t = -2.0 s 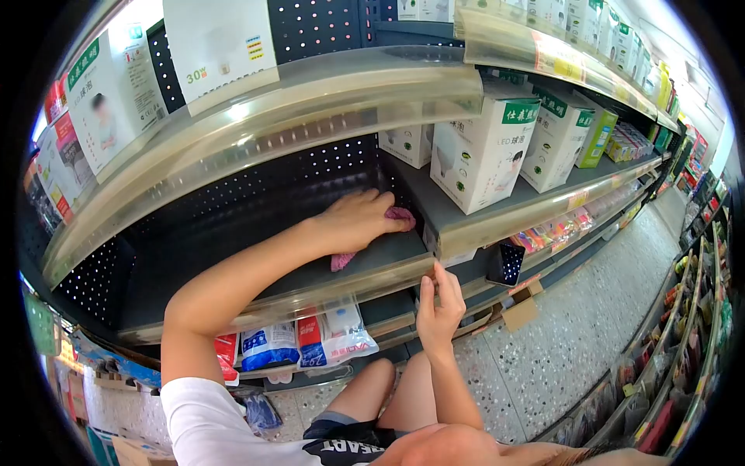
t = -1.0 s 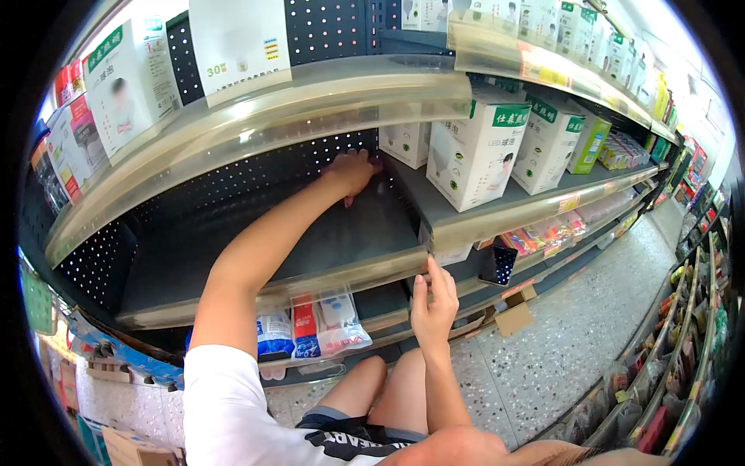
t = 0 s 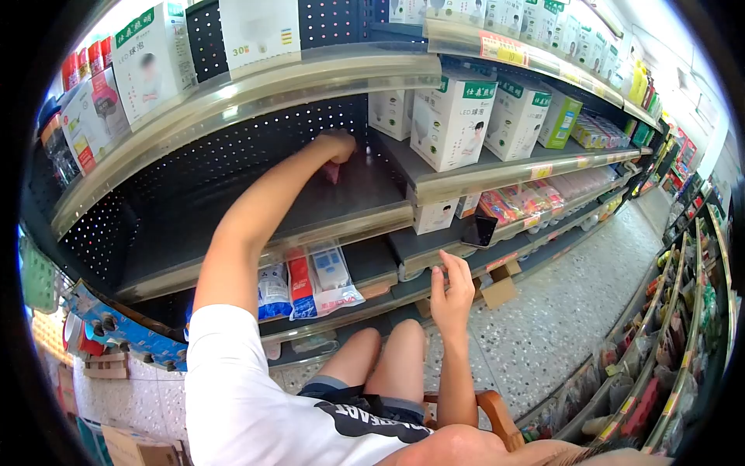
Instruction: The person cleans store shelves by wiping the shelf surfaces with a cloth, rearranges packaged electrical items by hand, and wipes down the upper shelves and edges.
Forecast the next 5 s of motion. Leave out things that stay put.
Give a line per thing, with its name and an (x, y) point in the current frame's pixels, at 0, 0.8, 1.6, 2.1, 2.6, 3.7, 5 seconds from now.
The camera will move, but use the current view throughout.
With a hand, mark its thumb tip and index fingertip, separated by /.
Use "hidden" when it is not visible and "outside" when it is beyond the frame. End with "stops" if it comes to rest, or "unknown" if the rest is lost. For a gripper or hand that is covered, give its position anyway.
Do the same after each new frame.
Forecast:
pink-purple cleaning cloth: (333, 168) (373, 201) (334, 157) (332, 162) (309, 170) (355, 245) (379, 186)
left hand: (337, 156)/(352, 152) (344, 204)/(385, 211) (332, 154)/(361, 148) (329, 161)/(355, 141) (314, 147)/(333, 126) (327, 258)/(333, 229) (282, 259)/(278, 237)
right hand: (438, 268)/(442, 253) (417, 251)/(420, 238) (421, 246)/(423, 235) (424, 250)/(425, 239) (416, 250)/(418, 235) (399, 203)/(379, 175) (369, 184)/(369, 183)

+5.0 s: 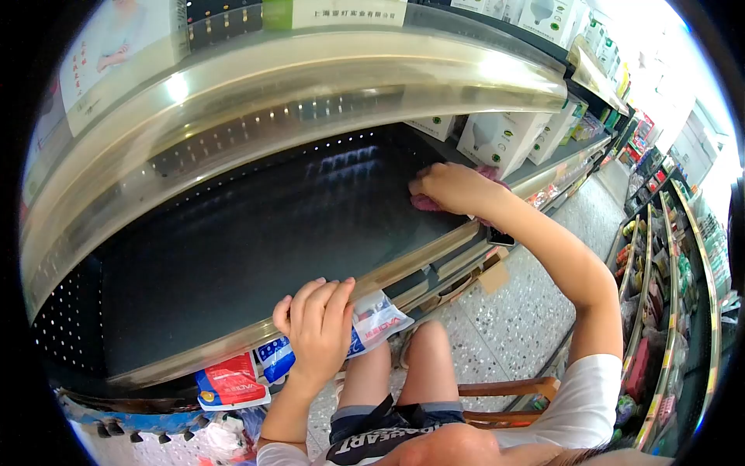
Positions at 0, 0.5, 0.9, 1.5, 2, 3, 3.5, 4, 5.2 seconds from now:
pink-purple cleaning cloth: (436, 198) (443, 182) (418, 137) (423, 176) (412, 199) (427, 231) (393, 190) (366, 149) (386, 188)
right hand: (426, 196)/(422, 193) (384, 149)/(384, 146) (361, 132)/(358, 129) (387, 157)/(372, 161) (421, 199)/(402, 203) (435, 232)/(419, 234) (393, 189)/(380, 186) (362, 148)/(357, 149) (383, 192)/(370, 191)

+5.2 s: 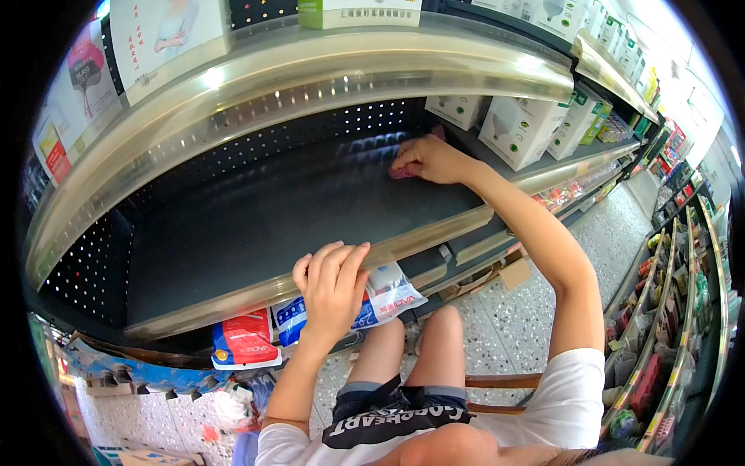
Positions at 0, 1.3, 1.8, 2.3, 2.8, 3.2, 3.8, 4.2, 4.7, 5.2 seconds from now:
pink-purple cleaning cloth: (409, 169) (401, 191) (380, 147) (368, 130) (369, 149) (386, 189) (409, 226) (430, 218) (398, 228) (371, 189)
left hand: (363, 276)/(364, 247) (364, 276)/(364, 248) (362, 273)/(365, 248) (362, 274)/(365, 248) (362, 275)/(365, 248) (363, 277)/(364, 249) (365, 278)/(366, 250) (360, 286)/(358, 247) (330, 287)/(307, 266) (330, 287)/(308, 267)
right hand: (406, 173)/(394, 171) (405, 190)/(392, 188) (376, 147)/(372, 149) (368, 128)/(361, 131) (368, 149)/(359, 148) (389, 189)/(376, 188) (416, 228)/(402, 230) (434, 223)/(421, 223) (403, 232)/(389, 232) (373, 185)/(361, 184)

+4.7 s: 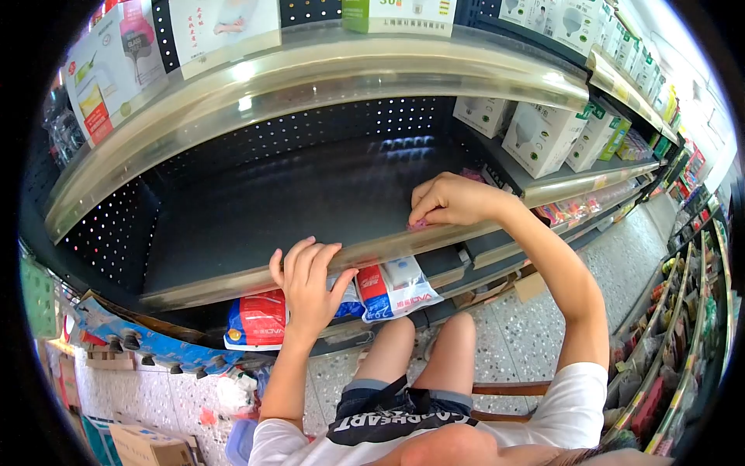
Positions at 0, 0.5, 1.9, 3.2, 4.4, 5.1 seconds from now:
pink-purple cleaning cloth: (423, 221) (399, 184) (375, 149) (430, 222) (369, 166) (357, 137)
right hand: (426, 225)/(414, 224) (401, 181)/(389, 179) (373, 149)/(368, 149) (434, 225)/(419, 226) (371, 168)/(360, 169) (358, 137)/(351, 140)

